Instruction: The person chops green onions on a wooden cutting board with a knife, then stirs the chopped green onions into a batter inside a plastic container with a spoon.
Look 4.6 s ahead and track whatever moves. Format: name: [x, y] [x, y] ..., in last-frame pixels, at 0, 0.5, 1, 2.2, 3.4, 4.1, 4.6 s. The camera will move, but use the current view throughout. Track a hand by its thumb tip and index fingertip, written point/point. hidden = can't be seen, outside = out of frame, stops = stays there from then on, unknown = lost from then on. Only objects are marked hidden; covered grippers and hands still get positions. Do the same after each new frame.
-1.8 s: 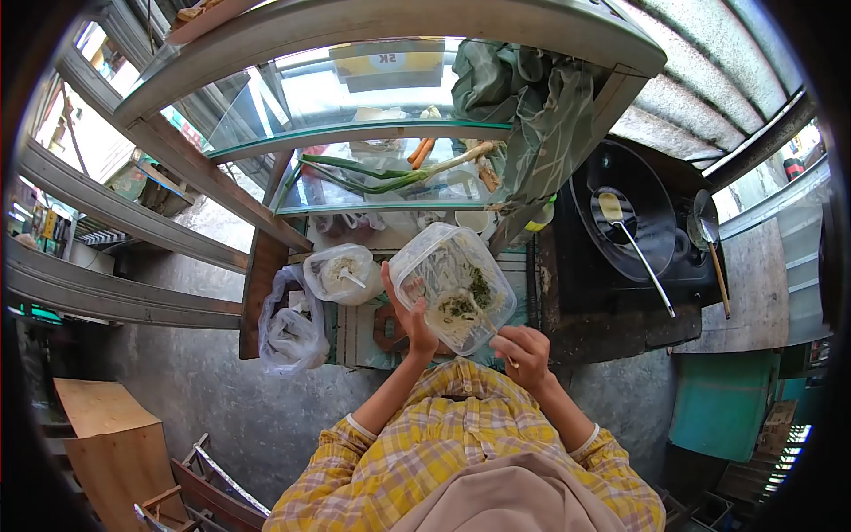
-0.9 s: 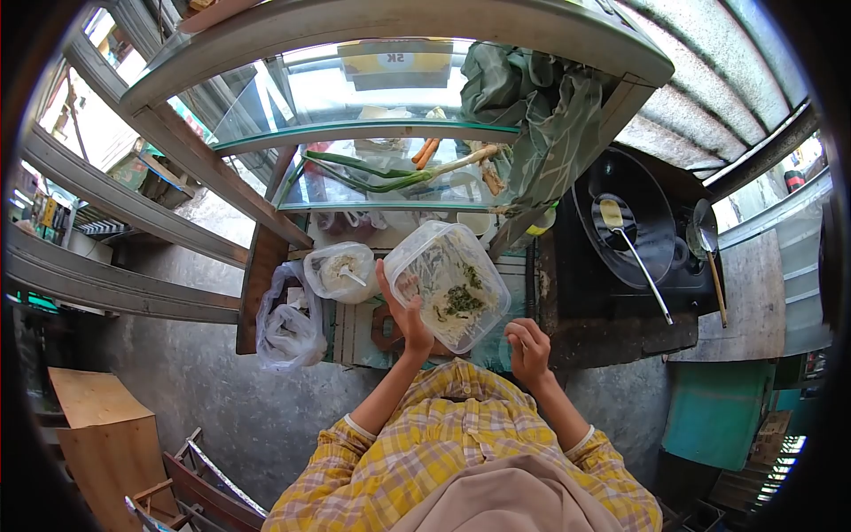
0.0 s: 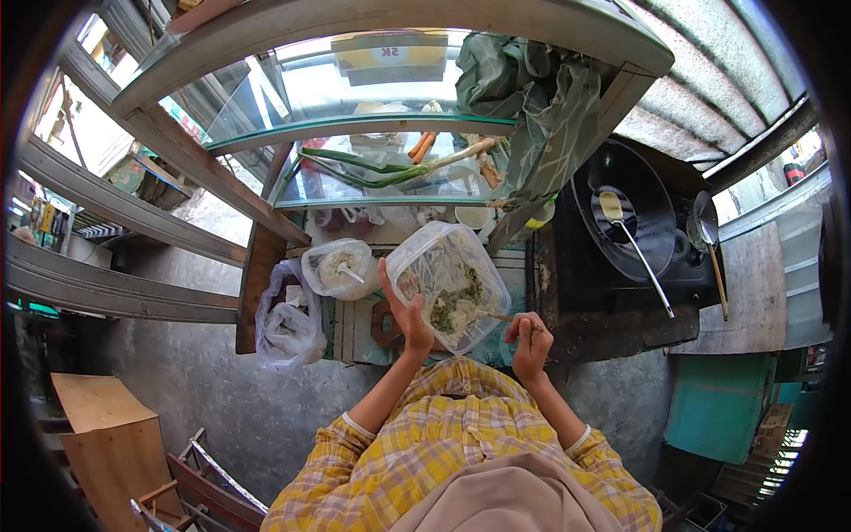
mixing spoon with wooden handle: [491, 314] [491, 322] [490, 334] [482, 315] [489, 320] [487, 314] [480, 332]
right hand: [522, 320]/[510, 326] [505, 331]/[506, 325] [503, 346]/[500, 344] [490, 332]/[492, 328] [505, 331]/[508, 329] [525, 320]/[507, 327] [495, 345]/[493, 340]

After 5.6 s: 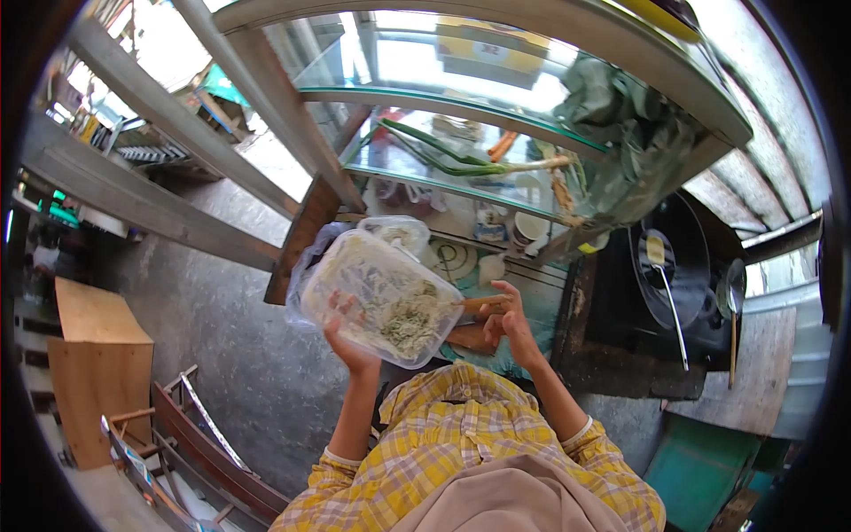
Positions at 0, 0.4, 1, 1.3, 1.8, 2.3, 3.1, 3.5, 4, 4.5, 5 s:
large clear plastic batter container: [382, 298] [305, 318] [318, 292] [322, 284] [322, 278] [323, 276] [324, 273] [323, 272] [328, 271] [332, 264] [334, 263]
mixing spoon with wooden handle: [465, 303] [372, 293] [380, 284] [384, 281] [383, 277] [384, 276] [385, 273] [388, 271] [395, 271] stops
white plastic spoon: [399, 253] [390, 254] [389, 236] [398, 231] [404, 234] [407, 237] [347, 266] [334, 286] [325, 296] [497, 239] [496, 211]
left hand: [329, 316]/[332, 289] [264, 349]/[267, 328] [281, 310]/[271, 297] [287, 298]/[270, 284] [287, 290]/[270, 276] [290, 287]/[270, 273] [293, 284]/[273, 269] [291, 284]/[271, 268] [292, 285]/[274, 269] [294, 275]/[276, 260] [296, 273]/[278, 259]
right hand: [505, 306]/[495, 283] [409, 265]/[410, 244] [420, 231]/[422, 229] [425, 223]/[423, 227] [434, 226]/[430, 228] [439, 233]/[432, 234] [400, 264]/[393, 263] [376, 294]/[372, 289] [371, 313]/[362, 308] [534, 257]/[527, 252] [505, 218]/[510, 216]

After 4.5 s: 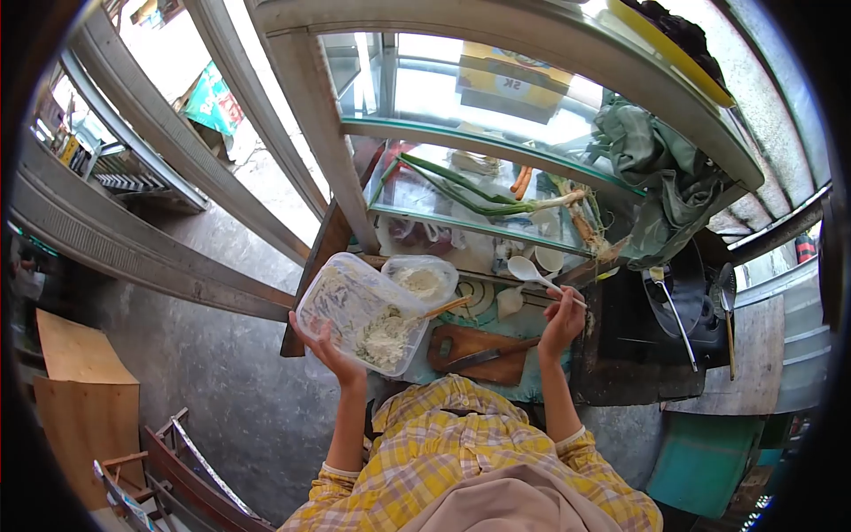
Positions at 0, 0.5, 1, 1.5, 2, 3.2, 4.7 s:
white plastic spoon: [544, 281] [530, 251] [531, 250] [532, 250] [525, 254] [507, 252] [518, 262]
right hand: [571, 293]/[562, 288] [532, 254]/[534, 251] [521, 249]/[526, 243] [538, 248]/[532, 248] [535, 256]/[526, 259] [510, 255]/[510, 252] [540, 268]/[530, 266]

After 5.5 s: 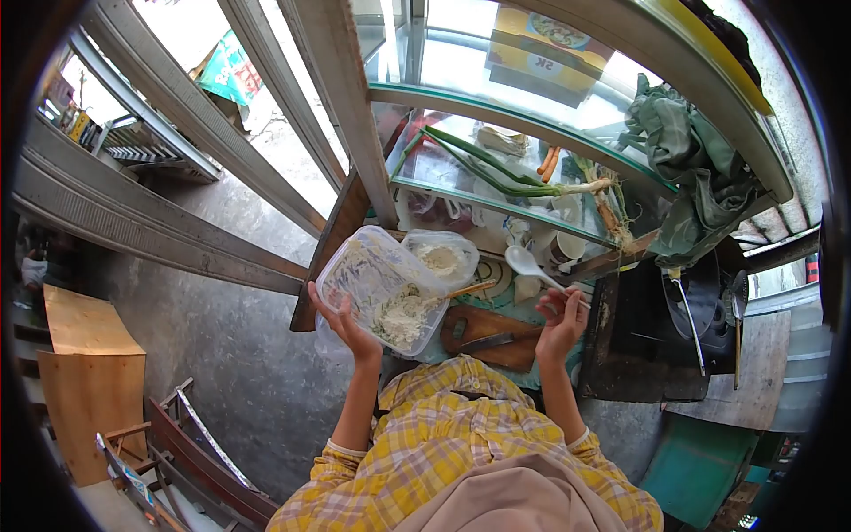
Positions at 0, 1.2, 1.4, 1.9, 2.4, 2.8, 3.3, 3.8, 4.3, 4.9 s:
white plastic spoon: [543, 275] [531, 232] [526, 229] [533, 237] [528, 236] [526, 233] [523, 231] [527, 235] [530, 240] [537, 256]
right hand: [578, 295]/[565, 290] [538, 236]/[537, 234] [530, 233]/[530, 230] [544, 240]/[537, 239] [536, 237]/[534, 234] [537, 233]/[531, 233] [524, 234]/[526, 232] [538, 235]/[531, 234] [547, 247]/[536, 243] [562, 271]/[551, 266]

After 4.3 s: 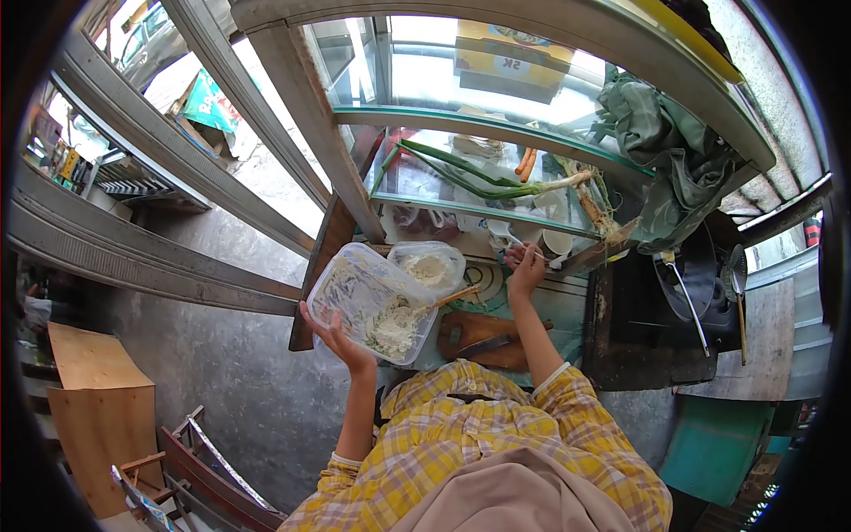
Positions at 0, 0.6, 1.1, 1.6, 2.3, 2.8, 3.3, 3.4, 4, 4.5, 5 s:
white plastic spoon: [516, 241] [523, 256] [434, 333] [540, 272] [482, 269] [505, 233] [511, 230] [512, 233] [515, 235] [513, 235] [516, 242]
right hand: [533, 246]/[522, 243] [549, 268]/[538, 264] [457, 349]/[454, 343] [567, 289]/[551, 283] [504, 269]/[494, 270] [510, 233]/[509, 231] [521, 229]/[516, 231] [523, 231]/[517, 233] [527, 234]/[519, 235] [526, 236]/[518, 237] [535, 247]/[524, 244]

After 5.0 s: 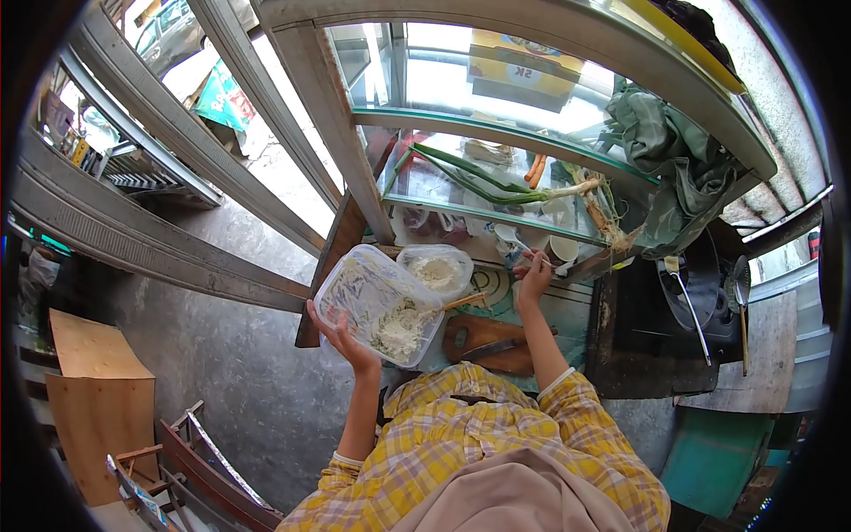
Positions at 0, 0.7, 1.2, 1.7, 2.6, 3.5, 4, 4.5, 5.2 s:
large clear plastic batter container: [378, 305] [378, 304] [379, 305] [380, 305] [381, 305] [374, 310] [356, 314] [365, 310] [368, 309]
mixing spoon with wooden handle: [447, 306] [449, 307] [449, 307] [449, 307] [450, 307] [443, 307] [423, 310] [433, 309] [438, 310]
white plastic spoon: [524, 247] [509, 233] [523, 243] [523, 245] [519, 274] [474, 287] [459, 276] [463, 285] [478, 275]
right hand: [542, 253]/[531, 249] [515, 231]/[516, 237] [537, 244]/[526, 245] [539, 249]/[529, 247] [553, 289]/[539, 285] [497, 306]/[489, 300] [479, 271]/[469, 273] [493, 284]/[479, 286] [494, 289]/[486, 285]

